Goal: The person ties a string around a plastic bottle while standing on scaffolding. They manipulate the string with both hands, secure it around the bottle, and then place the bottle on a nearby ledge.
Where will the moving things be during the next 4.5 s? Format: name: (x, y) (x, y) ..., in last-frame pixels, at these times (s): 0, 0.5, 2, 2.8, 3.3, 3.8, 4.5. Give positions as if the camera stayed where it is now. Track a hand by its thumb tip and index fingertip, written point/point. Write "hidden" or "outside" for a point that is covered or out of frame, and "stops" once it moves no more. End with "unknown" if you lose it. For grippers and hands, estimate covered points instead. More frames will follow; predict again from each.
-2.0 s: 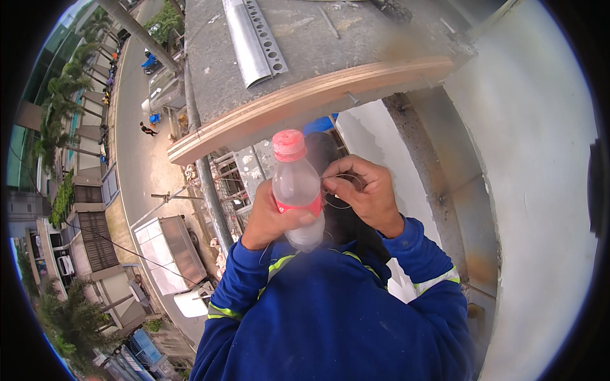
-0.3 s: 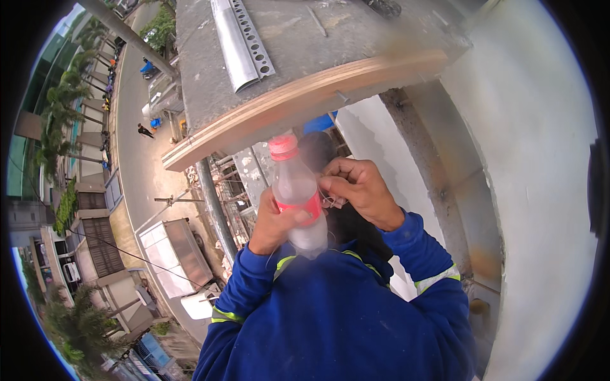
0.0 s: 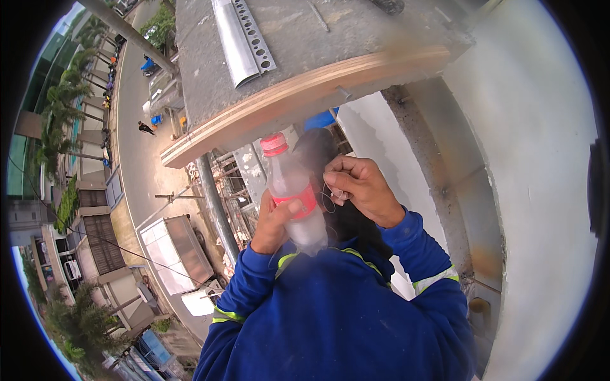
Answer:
clear plastic bottle with red cap and label: (295, 197) (290, 215) (305, 232) stops
thin pale string: (329, 196) (333, 198) (337, 186) (344, 190) (346, 187) (348, 187) (346, 182)
left hand: (298, 202)/(303, 170) (298, 211)/(289, 184) (327, 190)/(327, 195) (330, 192)/(327, 195) (331, 194)/(327, 197) (335, 195)/(327, 196) (331, 191)/(331, 185)
right hand: (327, 175)/(325, 182) (343, 177)/(342, 182) (354, 177)/(350, 165) (360, 178)/(358, 181) (379, 162)/(380, 160) (375, 164)/(369, 165) (361, 168)/(358, 163)

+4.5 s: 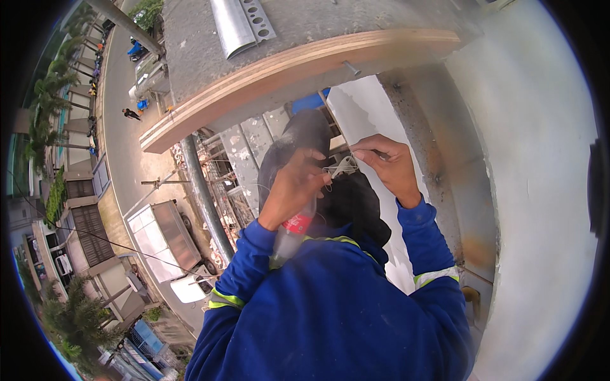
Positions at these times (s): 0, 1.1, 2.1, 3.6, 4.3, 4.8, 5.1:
thin pale string: (341, 167) (339, 165) (330, 179) (341, 167) (339, 174) (342, 170) (343, 170)
left hand: (325, 176)/(324, 170) (323, 174)/(320, 180) (321, 174)/(319, 179) (326, 177)/(322, 181) (331, 181)/(330, 181) (327, 178)/(326, 180) (327, 178)/(325, 180)
right hand: (358, 153)/(354, 148) (362, 147)/(354, 145) (343, 185)/(334, 193) (365, 156)/(359, 147) (352, 157)/(346, 147) (366, 150)/(362, 142) (362, 158)/(355, 148)

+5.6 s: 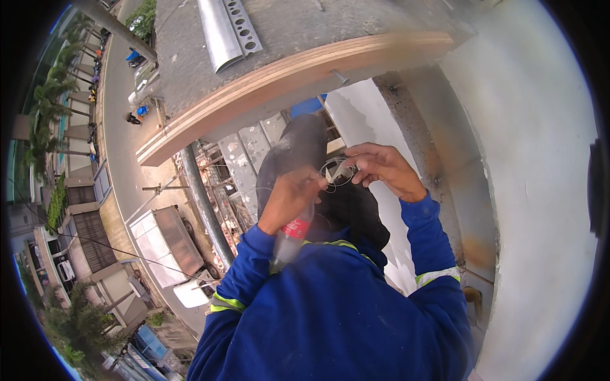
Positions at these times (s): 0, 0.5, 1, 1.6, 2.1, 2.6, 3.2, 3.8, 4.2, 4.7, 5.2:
thin pale string: (336, 174) (339, 174) (335, 173) (334, 171) (331, 188) (335, 183) (338, 179) (339, 184) (325, 189) (335, 182) (333, 182)
left hand: (322, 183)/(321, 185) (322, 184)/(320, 186) (319, 181)/(319, 185) (319, 177)/(323, 172) (324, 181)/(328, 178) (327, 184)/(328, 184) (331, 185)/(333, 185) (329, 188)/(335, 187) (322, 180)/(327, 178) (329, 186)/(333, 186) (329, 188)/(332, 187)
right hand: (357, 165)/(352, 163) (359, 158)/(359, 157) (352, 163)/(349, 159) (385, 160)/(384, 156) (337, 171)/(334, 167) (332, 171)/(329, 168) (340, 160)/(342, 156) (330, 163)/(328, 163) (328, 198)/(328, 193) (343, 175)/(336, 171) (338, 180)/(330, 177)

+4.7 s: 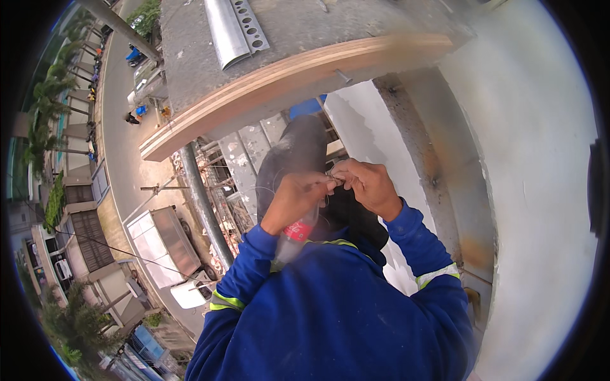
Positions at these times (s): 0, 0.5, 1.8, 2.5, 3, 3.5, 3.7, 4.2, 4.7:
right hand: (343, 175)/(336, 171) (339, 180)/(331, 177) (343, 181)/(343, 177) (339, 181)/(341, 175) (338, 183)/(339, 177) (336, 184)/(339, 177) (334, 184)/(336, 177) (334, 182)/(335, 178) (338, 179)/(342, 175)

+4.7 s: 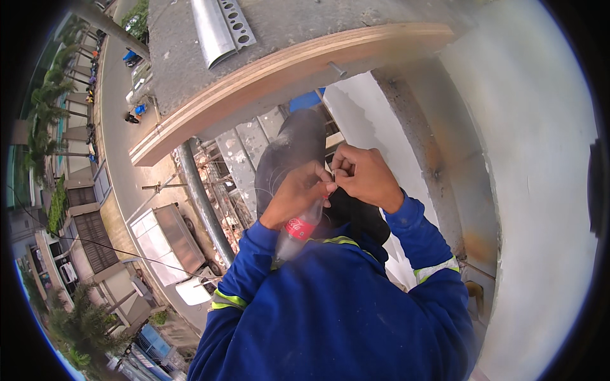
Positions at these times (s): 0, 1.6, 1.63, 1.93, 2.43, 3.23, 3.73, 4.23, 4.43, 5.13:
right hand: (336, 175)/(341, 170) (337, 188)/(341, 179) (336, 189)/(341, 180) (336, 189)/(339, 183) (349, 179)/(346, 174) (348, 181)/(347, 177) (351, 181)/(349, 178) (351, 178)/(346, 175) (352, 178)/(346, 176) (346, 184)/(345, 183)

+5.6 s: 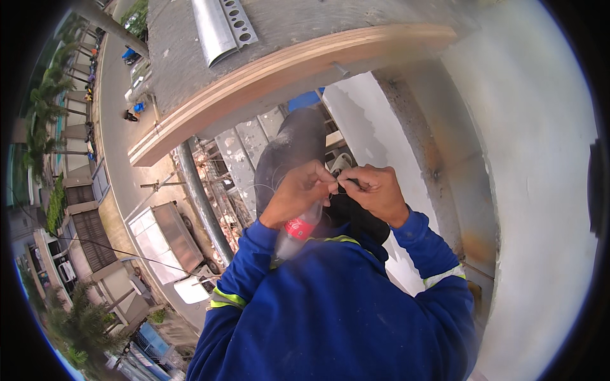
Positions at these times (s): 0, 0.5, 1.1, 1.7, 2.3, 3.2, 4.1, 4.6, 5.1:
clear plastic bottle with red cap and label: (299, 227) (297, 225) (297, 229) (296, 226) (294, 229) (265, 245) (210, 226) (229, 230) (76, 240)
thin pale string: (337, 182) (336, 183) (338, 184) (337, 174) (335, 181) (284, 192) (272, 171) (235, 157) (107, 184)
left hand: (335, 187)/(331, 185) (331, 182)/(329, 184) (331, 188)/(330, 187) (327, 183)/(326, 182) (330, 192)/(329, 191) (245, 205)/(247, 197) (237, 265)/(224, 193) (241, 283)/(246, 200) (84, 251)/(76, 206)
right hand: (344, 183)/(342, 178) (343, 180)/(340, 173) (346, 180)/(344, 173) (347, 181)/(345, 173) (345, 168)/(341, 166) (296, 184)/(292, 179) (293, 141)/(286, 139) (259, 108)/(247, 108) (156, 142)/(148, 135)

